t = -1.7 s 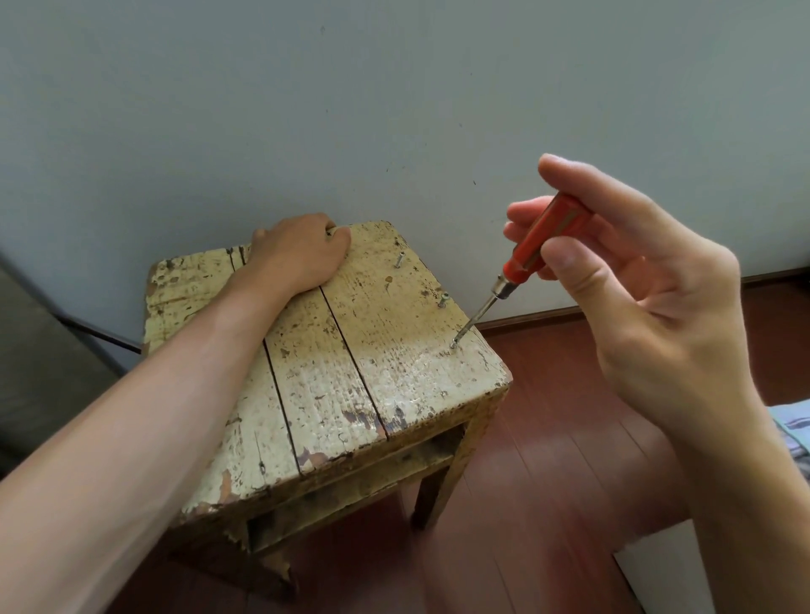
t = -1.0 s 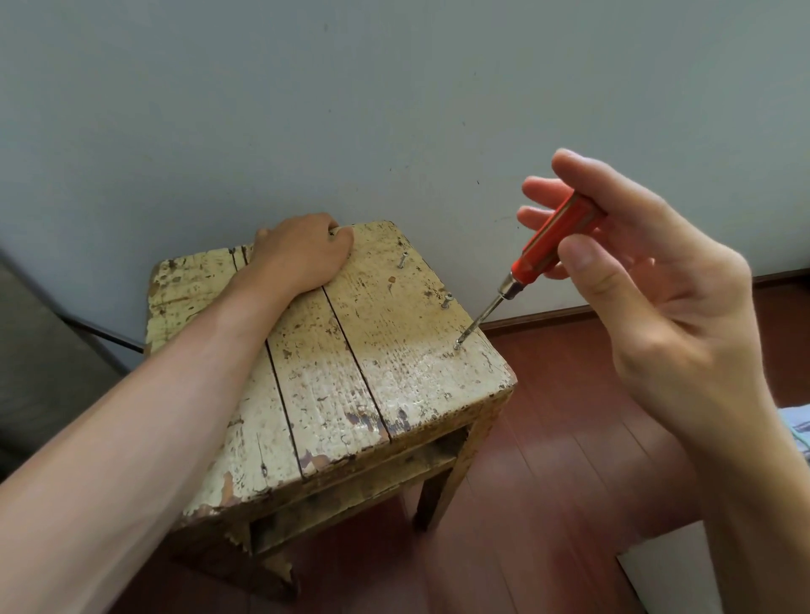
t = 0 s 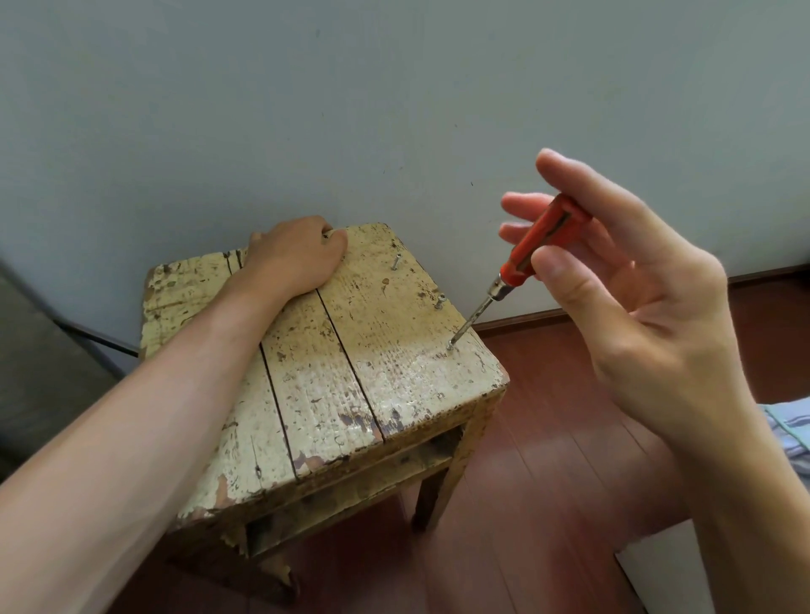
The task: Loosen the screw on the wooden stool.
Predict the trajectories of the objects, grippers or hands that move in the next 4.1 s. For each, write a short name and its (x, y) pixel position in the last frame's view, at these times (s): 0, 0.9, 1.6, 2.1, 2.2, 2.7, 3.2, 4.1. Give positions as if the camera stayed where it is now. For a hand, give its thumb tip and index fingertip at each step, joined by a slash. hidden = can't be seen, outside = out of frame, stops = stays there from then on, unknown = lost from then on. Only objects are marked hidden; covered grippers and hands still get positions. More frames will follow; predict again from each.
right hand: (542, 258)/(549, 167) (546, 253)/(543, 178) (550, 263)/(540, 178) (523, 256)/(543, 192) (521, 254)/(540, 191) (535, 261)/(535, 187) (535, 252)/(549, 173) (529, 258)/(540, 177)

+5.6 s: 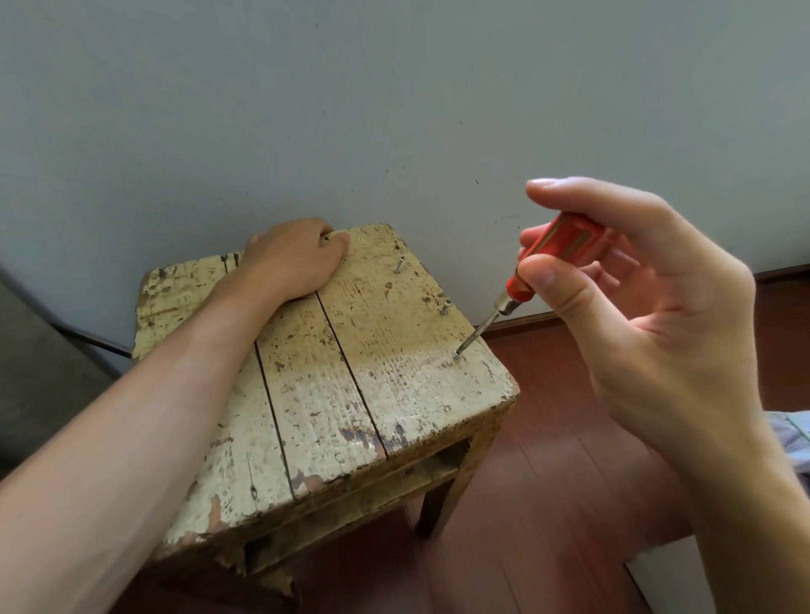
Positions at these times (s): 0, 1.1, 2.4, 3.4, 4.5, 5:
red-handled screwdriver: (528, 281) (523, 284) (520, 285) (530, 288) (519, 295) (521, 294)
right hand: (523, 263)/(548, 189) (545, 267)/(555, 188) (534, 269)/(549, 197) (536, 261)/(570, 205) (527, 272)/(539, 199) (527, 276)/(549, 218)

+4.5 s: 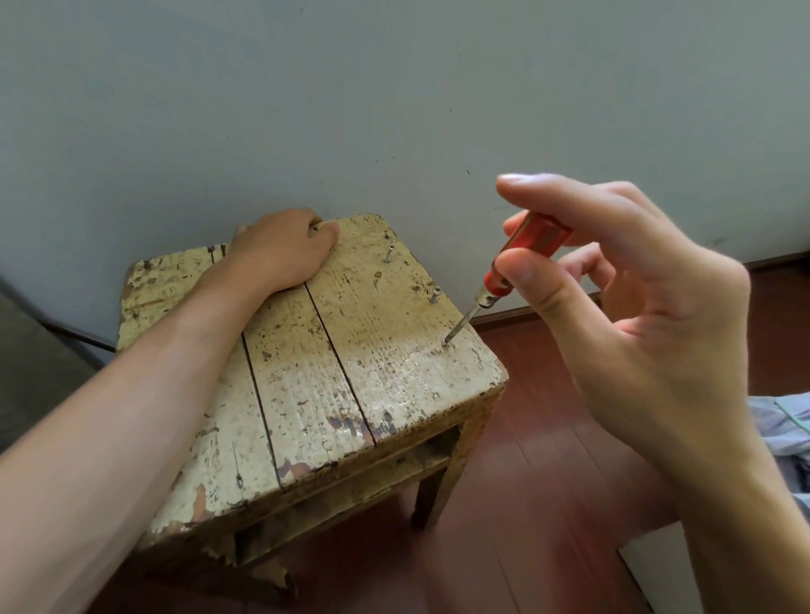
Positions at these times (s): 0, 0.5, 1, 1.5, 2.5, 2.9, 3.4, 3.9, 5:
red-handled screwdriver: (502, 277) (504, 276) (516, 268) (521, 272) (520, 267) (512, 271) (520, 276) (511, 273) (502, 271)
right hand: (510, 254)/(520, 178) (511, 258)/(531, 198) (546, 259)/(545, 164) (525, 248)/(545, 191) (535, 240)/(550, 186) (531, 261)/(539, 195) (523, 259)/(548, 191) (528, 262)/(538, 189) (496, 251)/(542, 176)

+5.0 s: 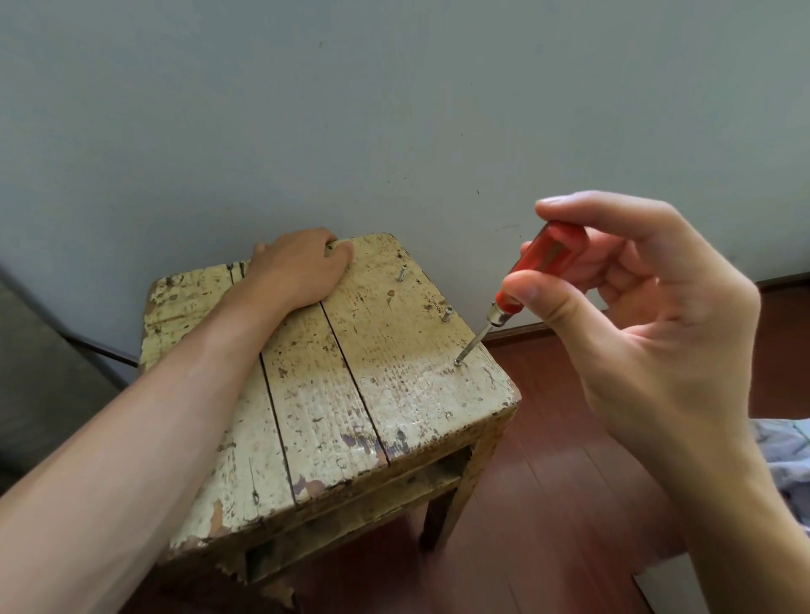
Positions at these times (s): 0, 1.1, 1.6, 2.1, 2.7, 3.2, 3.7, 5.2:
red-handled screwdriver: (516, 294) (514, 293) (514, 294) (519, 292) (525, 282) (537, 282) (528, 282) (519, 287)
right hand: (510, 275)/(555, 204) (516, 273)/(543, 199) (534, 282)/(548, 206) (527, 268)/(544, 187) (529, 250)/(555, 197) (567, 265)/(578, 175) (532, 251)/(559, 192) (522, 258)/(538, 206)

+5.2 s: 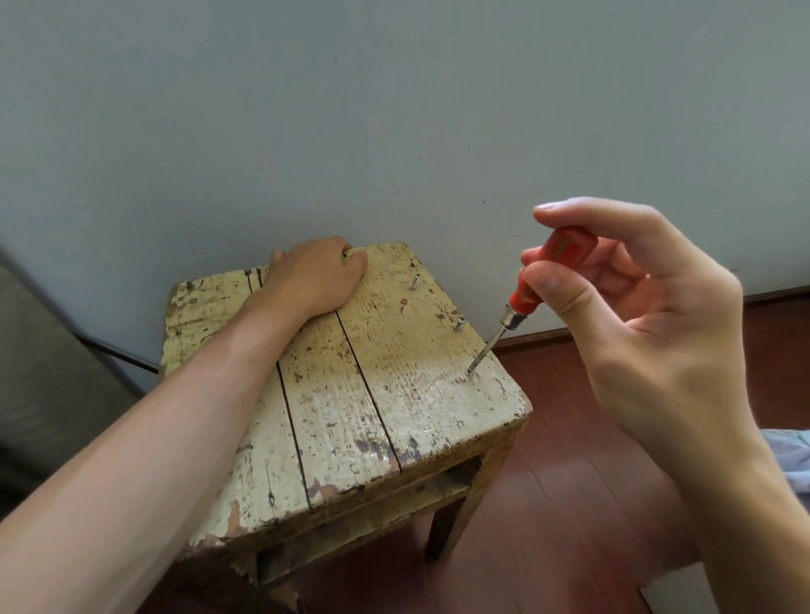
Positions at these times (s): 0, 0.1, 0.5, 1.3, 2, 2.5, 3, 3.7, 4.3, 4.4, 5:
red-handled screwdriver: (529, 295) (531, 295) (531, 300) (535, 302) (531, 300) (529, 293) (534, 285) (531, 221) (523, 231) (519, 231) (478, 215)
right hand: (532, 268)/(548, 219) (530, 269)/(546, 217) (547, 276)/(548, 223) (558, 281)/(542, 233) (548, 274)/(534, 223) (539, 277)/(538, 235) (564, 240)/(552, 218) (557, 168)/(543, 163) (545, 180)/(530, 174) (541, 184)/(524, 168) (472, 188)/(454, 142)

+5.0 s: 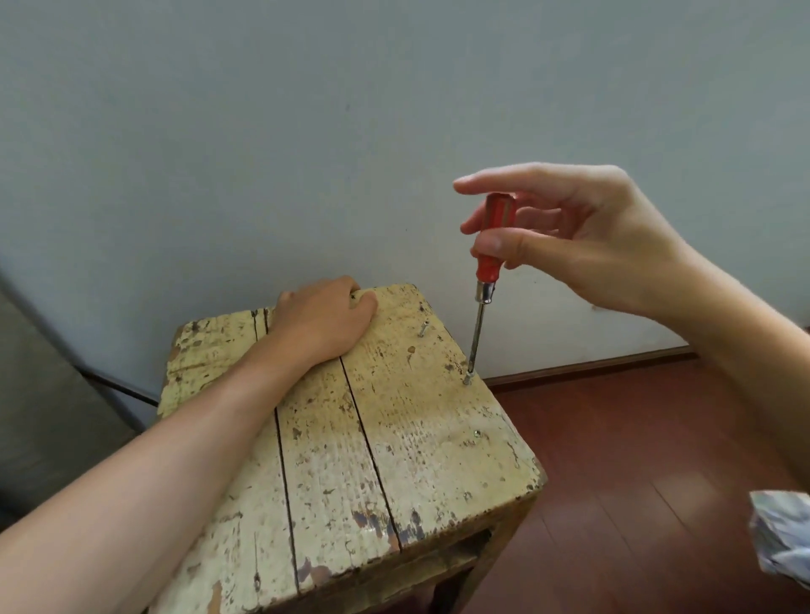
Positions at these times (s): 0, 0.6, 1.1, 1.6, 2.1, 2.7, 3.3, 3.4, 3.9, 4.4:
red-handled screwdriver: (489, 270) (516, 286) (523, 286) (536, 291) (536, 293) stops
small metal screw: (468, 377) (476, 383) stops
right hand: (483, 242)/(464, 194) (537, 253)/(531, 185) (548, 254)/(546, 190) (550, 248)/(559, 206) (560, 269)/(563, 202) (545, 262)/(569, 208) (550, 267)/(569, 210) (545, 266)/(570, 212) (561, 273)/(565, 201) (563, 268)/(561, 212)

